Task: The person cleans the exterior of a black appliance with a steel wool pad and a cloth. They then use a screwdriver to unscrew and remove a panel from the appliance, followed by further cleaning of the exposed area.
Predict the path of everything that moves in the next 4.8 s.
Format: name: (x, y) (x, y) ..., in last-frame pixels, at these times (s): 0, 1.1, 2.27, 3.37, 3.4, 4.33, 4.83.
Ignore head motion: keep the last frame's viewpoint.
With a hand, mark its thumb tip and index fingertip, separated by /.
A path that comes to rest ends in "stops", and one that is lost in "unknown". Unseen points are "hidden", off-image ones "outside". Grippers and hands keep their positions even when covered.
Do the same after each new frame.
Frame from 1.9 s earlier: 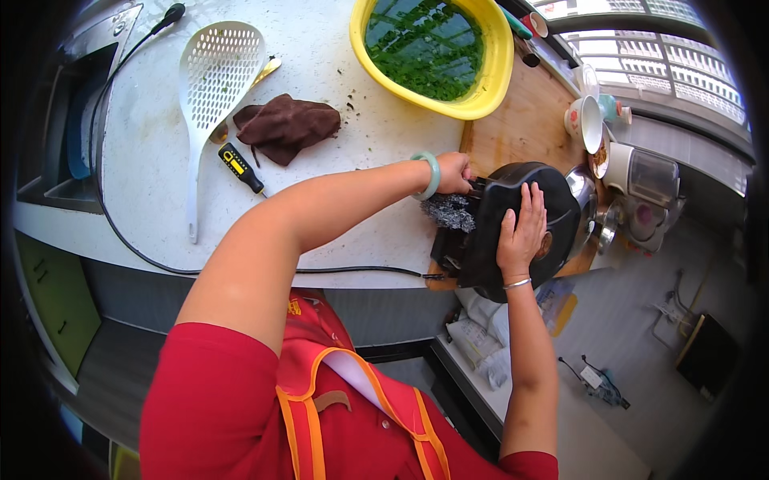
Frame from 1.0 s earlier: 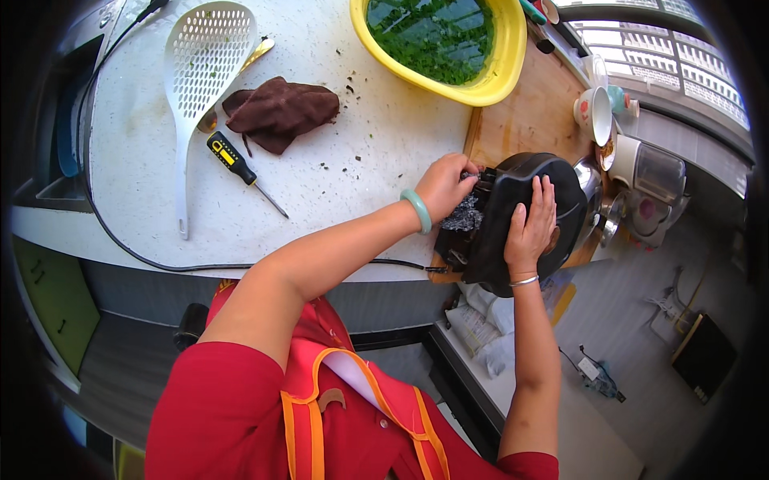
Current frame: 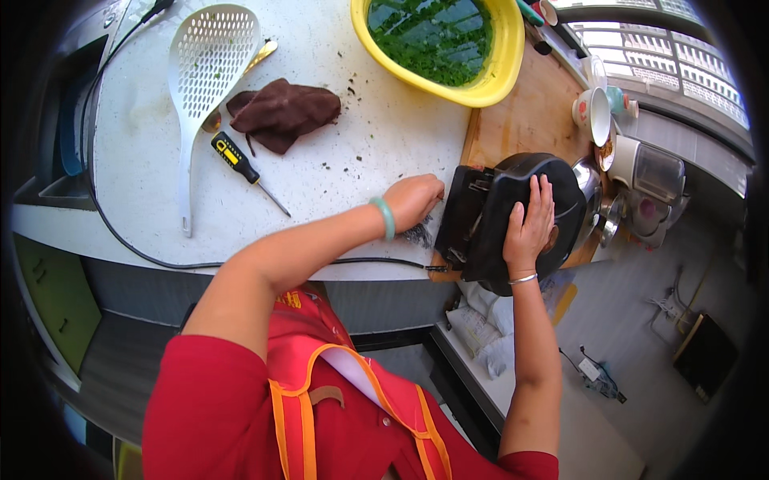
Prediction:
gray steel wool pad: (417, 232) (435, 230) hidden (397, 201) (396, 201) (402, 241) (425, 236)
left hand: (439, 199)/(443, 195) (447, 206)/(458, 197) (440, 214)/(441, 213) (420, 233)/(423, 227) (420, 233)/(423, 227) (448, 256)/(446, 252) (432, 262)/(449, 252)

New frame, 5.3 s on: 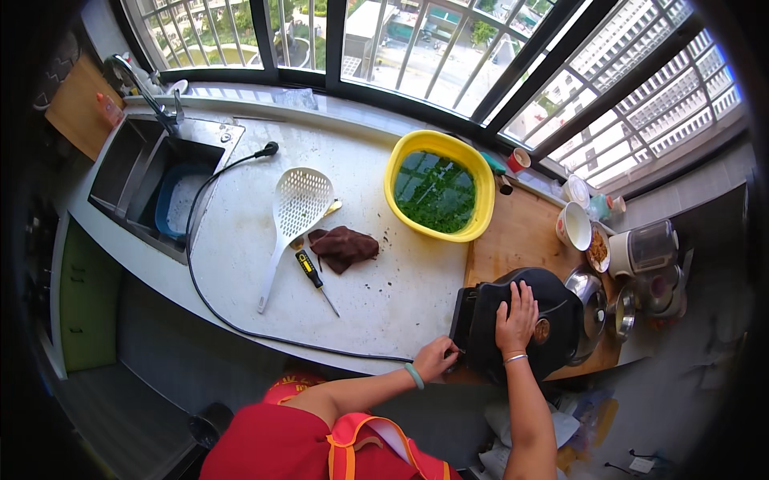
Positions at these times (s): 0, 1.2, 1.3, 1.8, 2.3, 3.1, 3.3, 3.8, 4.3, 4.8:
gray steel wool pad: hidden hidden hidden (415, 339) (410, 337) (392, 302) (390, 292) (409, 310) (451, 342) (457, 353)
left hand: (456, 354)/(454, 351) (441, 366)/(457, 354) (442, 367)/(456, 354) (445, 357)/(458, 352) (414, 318)/(424, 311) (387, 285)/(385, 273) (388, 297)/(389, 281) (407, 311)/(398, 302) (449, 359)/(451, 350) (450, 374)/(462, 364)

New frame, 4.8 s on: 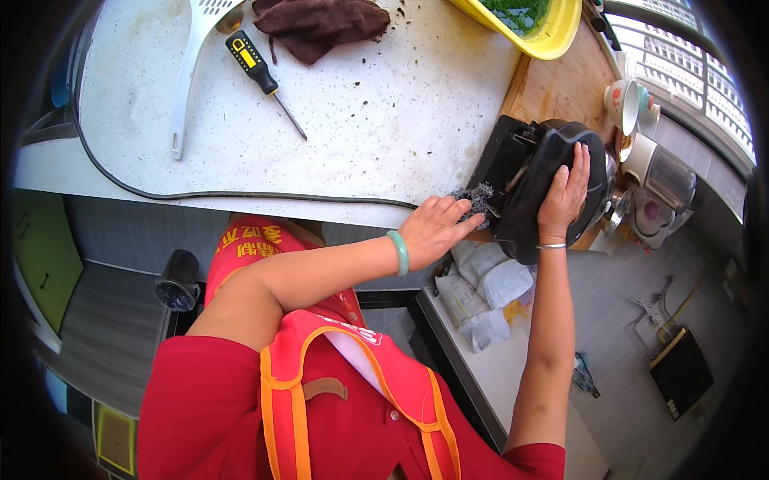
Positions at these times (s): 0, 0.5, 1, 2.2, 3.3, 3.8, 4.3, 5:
gray steel wool pad: (475, 202) (465, 186) (476, 188) (412, 98) stops
black and yellow screwdriver: (263, 78) (263, 78) (263, 78) (272, 75) (441, 202) (451, 202) (461, 229) (474, 247)
left hand: (459, 229)/(477, 218) (449, 210)/(463, 202) (462, 214)/(479, 205) (259, 65)/(270, 55) (425, 212)/(441, 192) (439, 213)/(455, 195) (449, 251)/(472, 234) (451, 285)/(485, 283)

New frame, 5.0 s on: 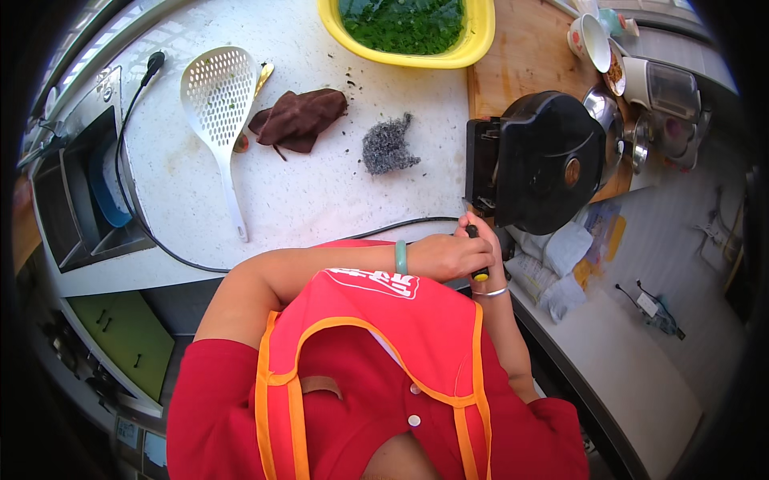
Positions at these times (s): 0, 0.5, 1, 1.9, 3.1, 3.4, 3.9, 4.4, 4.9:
black and yellow screwdriver: (475, 238) (466, 229) (482, 235) (481, 240) (432, 264) (438, 256) (455, 230) (458, 214) (450, 210)
left hand: (467, 272)/(491, 263) (453, 253)/(469, 238) (473, 252)/(484, 236) (473, 254)/(484, 242) (404, 200)/(408, 205) (380, 169)/(380, 170) (447, 263)/(457, 222) (446, 234)/(459, 204) (436, 230)/(448, 204)
right hand: (472, 214)/(463, 224) (480, 206)/(471, 210) (486, 206)/(481, 208) (486, 210)/(476, 208) (425, 236)/(414, 251) (440, 233)/(429, 241) (474, 211)/(463, 211) (477, 200)/(468, 199) (471, 198)/(461, 200)

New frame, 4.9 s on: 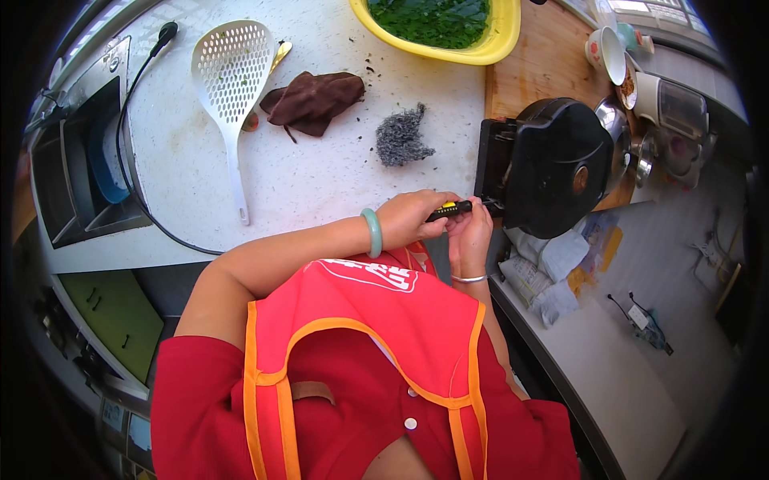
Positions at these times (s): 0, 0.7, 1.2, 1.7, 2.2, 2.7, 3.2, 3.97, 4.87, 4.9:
black and yellow screwdriver: (458, 208) (455, 202) (456, 207) (457, 206) (460, 214) (474, 230) (493, 240) (508, 238) (478, 249) (478, 249)
left hand: (444, 226)/(458, 201) (440, 216)/(455, 195) (438, 225)/(457, 198) (442, 220)/(457, 196) (443, 232)/(458, 206) (463, 260)/(483, 230) (485, 254)/(500, 242) (462, 246)/(473, 231) (436, 181)/(441, 186) (434, 179)/(439, 184)
right hand: (480, 197)/(469, 198) (479, 195)/(467, 197) (479, 196)/(466, 200) (482, 196)/(468, 201) (483, 201)/(469, 207) (492, 206)/(481, 214) (512, 228)/(491, 219) (506, 250)/(509, 229) (489, 271)/(482, 239) (489, 272)/(481, 241)

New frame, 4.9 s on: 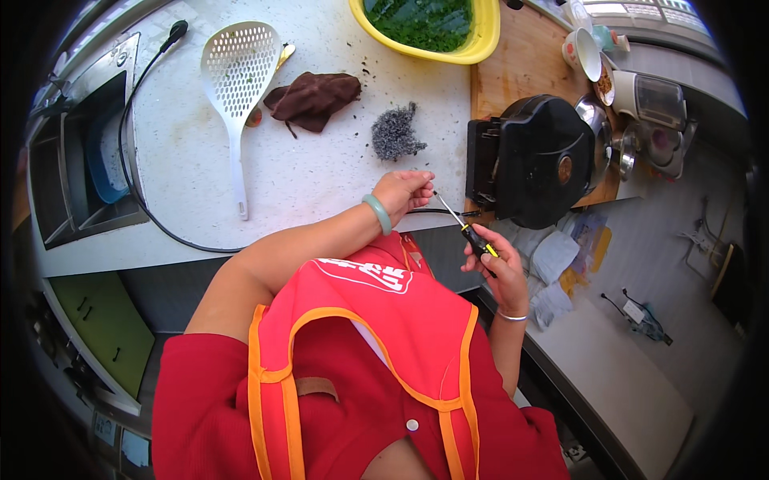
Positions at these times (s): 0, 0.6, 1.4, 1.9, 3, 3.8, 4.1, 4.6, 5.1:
black and yellow screwdriver: (472, 235) (452, 245) (478, 226) (490, 227) (481, 233) (504, 227) (500, 229) (488, 229) (493, 223)
left hand: (426, 173)/(431, 179) (428, 209)/(430, 207) (470, 249)/(473, 218) (486, 253)/(494, 228) (472, 263)/(482, 237) (499, 258)/(513, 234) (500, 263)/(515, 242) (478, 266)/(492, 238) (487, 252)/(500, 229)
right hand: (485, 256)/(474, 228) (458, 242)/(444, 242) (488, 213)/(473, 218) (498, 208)/(484, 214) (493, 214)/(478, 219) (504, 210)/(491, 216) (499, 214)/(487, 223) (496, 214)/(481, 221) (501, 208)/(487, 212)

